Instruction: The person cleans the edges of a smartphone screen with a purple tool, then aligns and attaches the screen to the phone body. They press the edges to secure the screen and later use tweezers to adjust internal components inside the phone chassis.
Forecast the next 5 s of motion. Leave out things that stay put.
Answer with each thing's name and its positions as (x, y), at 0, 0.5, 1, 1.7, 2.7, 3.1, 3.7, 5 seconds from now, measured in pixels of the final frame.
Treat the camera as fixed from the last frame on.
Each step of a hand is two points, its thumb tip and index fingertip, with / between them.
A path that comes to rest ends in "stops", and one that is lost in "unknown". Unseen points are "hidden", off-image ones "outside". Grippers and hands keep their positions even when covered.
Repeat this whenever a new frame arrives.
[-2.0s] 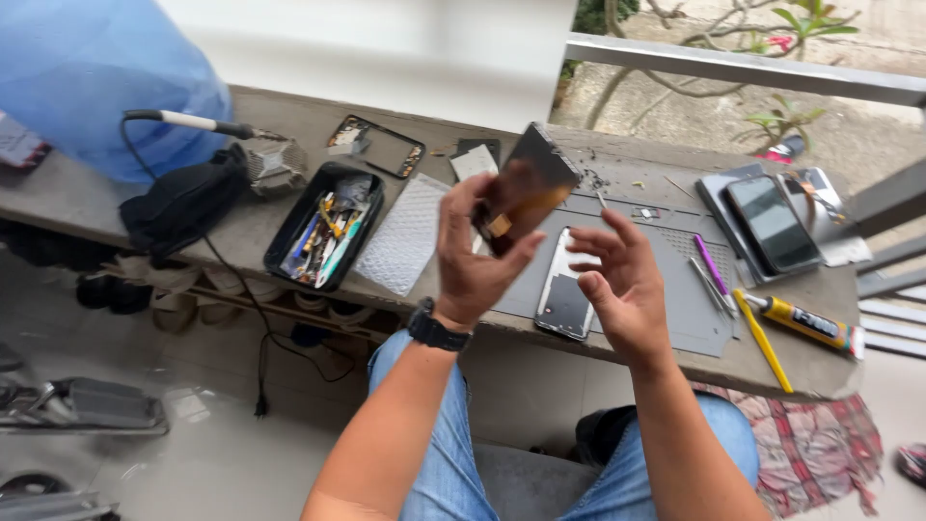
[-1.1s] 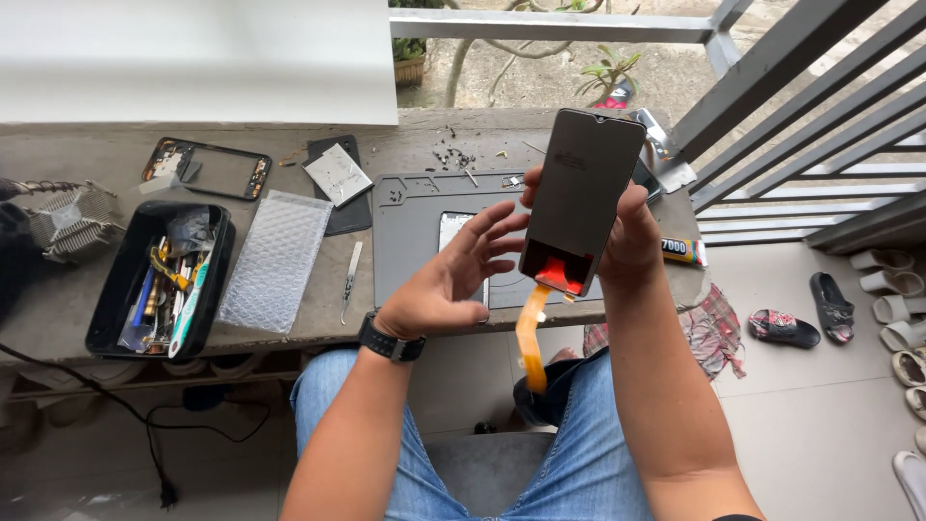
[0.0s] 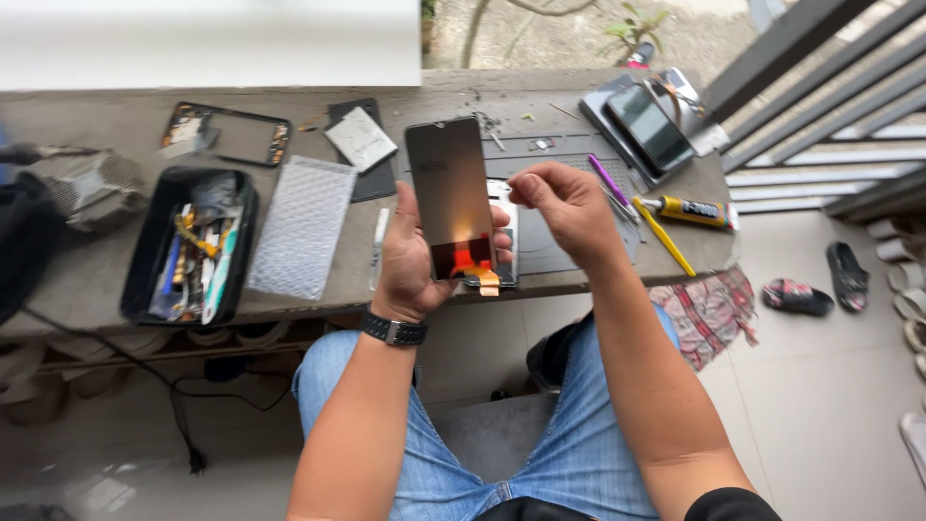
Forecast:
phone screen with orange flex cable: (450, 200) (475, 197) (464, 196) (522, 216) (484, 205) (563, 267) (536, 232) (477, 192)
straight silver tweezers: (619, 207) (598, 196) (615, 175) hidden (664, 172) (671, 191) (652, 194) (605, 189)
red protective film: (463, 258) (485, 253) (484, 254) (514, 269) (500, 261) (561, 346) (533, 294) (490, 247)
left hand: (397, 185)/(486, 199) (428, 178)/(514, 175) (407, 188)/(506, 173) (469, 213)/(549, 222) (435, 190)/(520, 184) (494, 232)/(621, 255) (494, 211)/(563, 221) (434, 174)/(510, 183)
right hand: (518, 178)/(511, 178) (590, 205)/(597, 203) (584, 192)/(582, 176) (532, 276)/(528, 193) (655, 181)/(626, 185) (637, 202)/(621, 221) (549, 267)/(628, 163) (617, 192)/(585, 188)

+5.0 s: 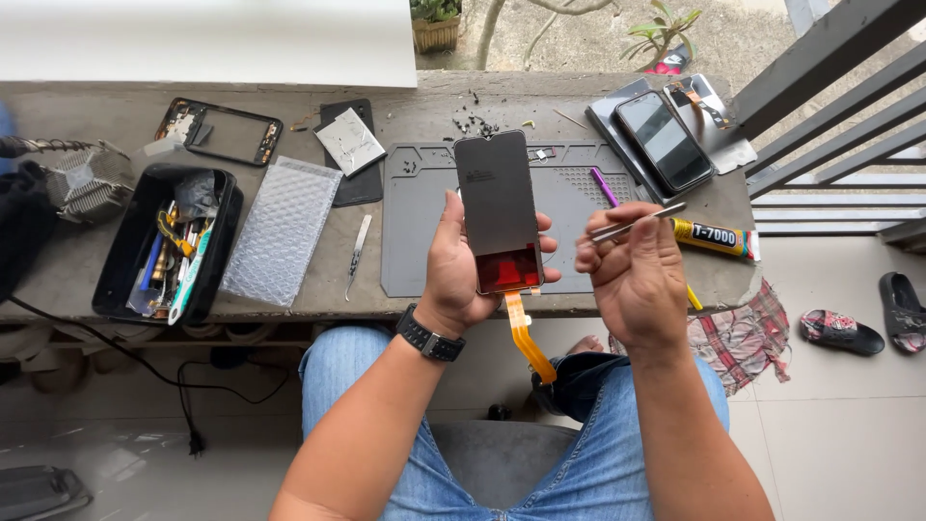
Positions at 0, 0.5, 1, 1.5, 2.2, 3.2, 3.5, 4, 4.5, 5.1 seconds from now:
straight silver tweezers: (635, 223) (589, 244) (585, 244) (585, 245) (600, 233) (598, 220) stops
purple precision knife: (606, 190) (606, 190) (606, 190) (606, 190) (606, 190) (611, 191) (669, 170) (640, 216) (623, 222) (622, 223)
right hand: (651, 220)/(617, 214) (557, 246)/(575, 236) (557, 245)/(568, 234) (555, 245)/(567, 236) (601, 230)/(588, 221) (619, 210)/(623, 189) (656, 189)/(640, 174) (635, 217)/(631, 208) (607, 231)/(616, 213) (584, 236)/(596, 219)

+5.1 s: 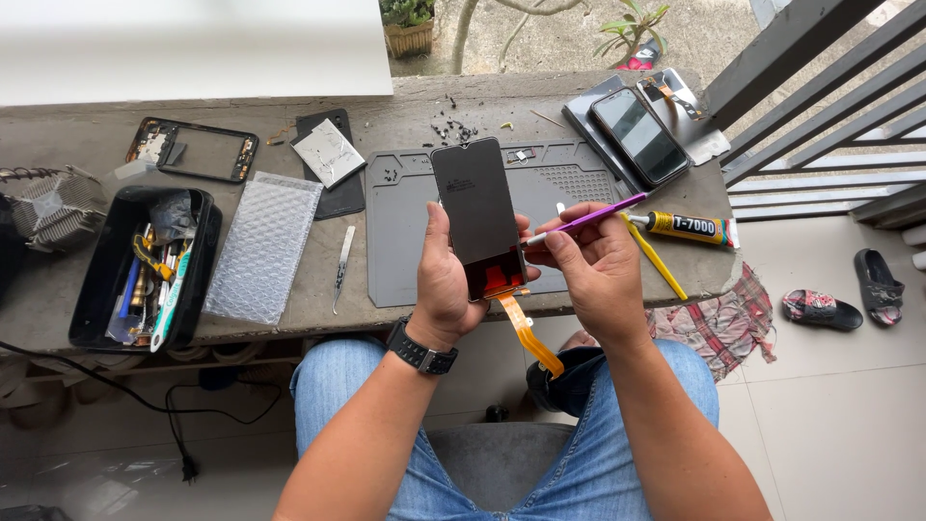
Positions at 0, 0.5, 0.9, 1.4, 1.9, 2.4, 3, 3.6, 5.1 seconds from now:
left hand: (433, 201)/(512, 208) (436, 202)/(518, 210) (439, 204)/(522, 214) stops
right hand: (553, 233)/(564, 216) (550, 233)/(559, 217) (550, 237)/(557, 220) (552, 238)/(558, 222) (549, 238)/(555, 223) (550, 239)/(555, 224) (541, 247)/(544, 229) (555, 235)/(559, 222) (534, 253)/(547, 227)

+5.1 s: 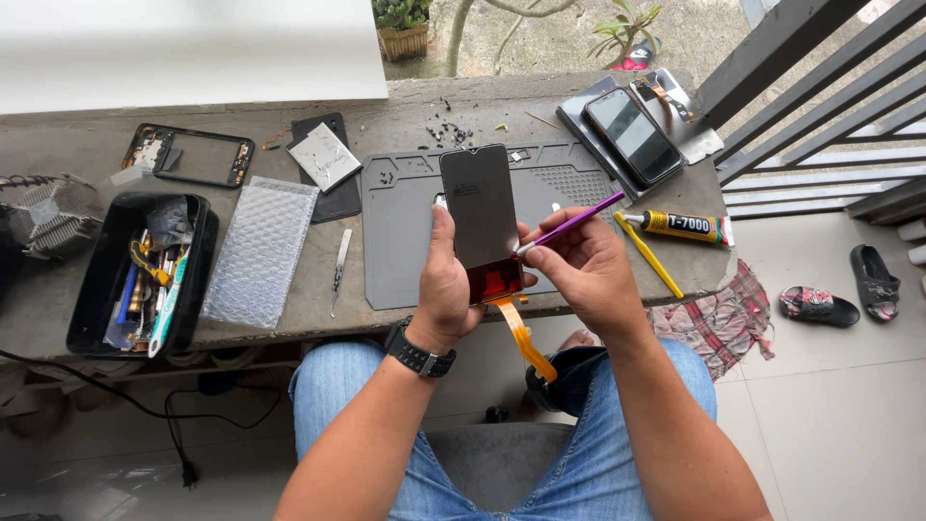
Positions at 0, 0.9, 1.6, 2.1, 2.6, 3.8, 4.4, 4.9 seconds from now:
purple precision knife: (570, 223) (575, 238) (579, 235) (580, 236) (585, 235) (809, 151) (783, 176) (634, 228)
red protective film: (495, 278) (496, 279) (498, 278) (501, 280) (504, 287) (695, 178) (677, 190) (677, 190)
left hand: (436, 208)/(518, 218) (432, 208)/(520, 223) (441, 213)/(524, 226) (438, 217)/(520, 222) (435, 210)/(522, 218) (424, 203)/(502, 202) stops
right hand: (530, 253)/(542, 226) (517, 261)/(546, 225) (518, 264)/(542, 225) (517, 270)/(539, 228) (522, 279)/(545, 232) (726, 171)/(749, 156) (732, 165)/(733, 155) (603, 236)/(610, 219)

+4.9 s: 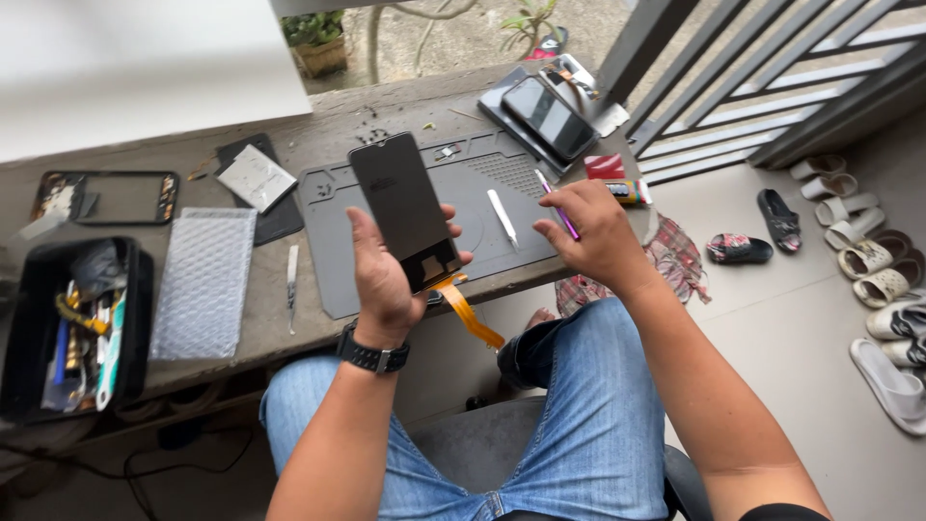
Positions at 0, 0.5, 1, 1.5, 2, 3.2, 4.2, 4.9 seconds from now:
phone screen with orange flex cable: (405, 211) (402, 207) (397, 194) (431, 180) (494, 157) (505, 156) (545, 158) (548, 160)
phone chassis with silver and black plate: (369, 219) (369, 219) (369, 219) (369, 219) (369, 219) (382, 252) (327, 222) (375, 240)
purple precision knife: (558, 207) (531, 200) stops
left hand: (351, 209)/(432, 196) (357, 203)/(425, 190) (354, 195)/(424, 183) (320, 195)/(371, 158) (420, 288)/(348, 252) (406, 286)/(311, 263) (212, 210)/(271, 185) (326, 216)/(374, 194)
right hand: (536, 220)/(539, 202) (522, 212)/(515, 208) (463, 201)/(408, 223) (477, 188)/(424, 205) (529, 184)/(464, 170) (528, 189)/(468, 171) (557, 190)/(501, 161) (554, 200)/(510, 164)

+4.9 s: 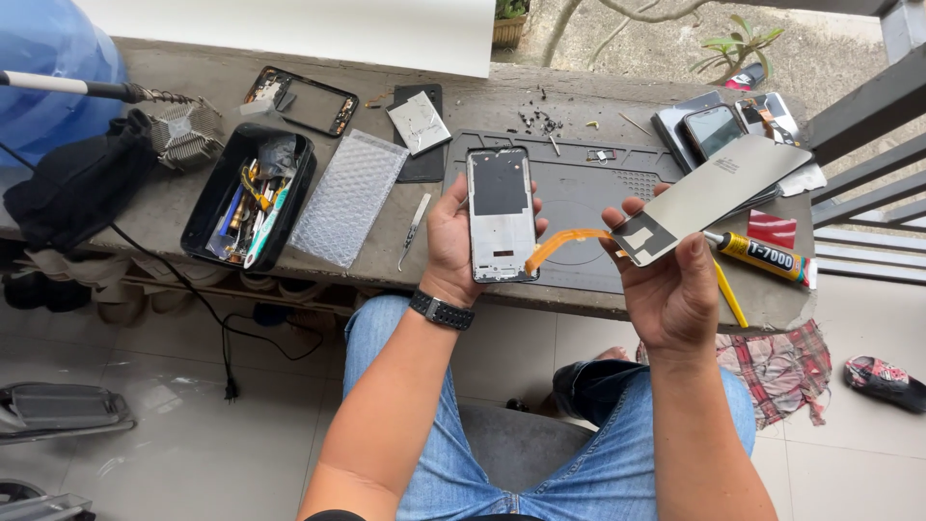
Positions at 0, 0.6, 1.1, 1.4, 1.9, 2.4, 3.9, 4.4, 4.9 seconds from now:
phone screen with orange flex cable: (709, 198) (709, 199) (712, 200) (714, 199) (712, 201) (690, 206) (609, 207) stops
phone chassis with silver and black plate: (501, 214) (508, 204) (509, 198) (513, 197) (499, 184) (494, 175) (528, 186) (556, 196) (549, 212)
left hand: (464, 177)/(515, 172) (473, 171)/(525, 169) (456, 167)/(518, 158) (453, 167)/(514, 158) (438, 167)/(482, 141) (439, 174)/(471, 135) (450, 187)/(482, 141) (491, 218)/(494, 153) (500, 208)/(508, 153)
right hand: (699, 241)/(663, 189) (698, 241)/(666, 188) (686, 239)/(676, 189) (683, 238)/(681, 191) (664, 245)/(686, 194) (635, 252)/(673, 196) (573, 265)/(613, 206) (571, 270)/(605, 212) (583, 264)/(608, 214)

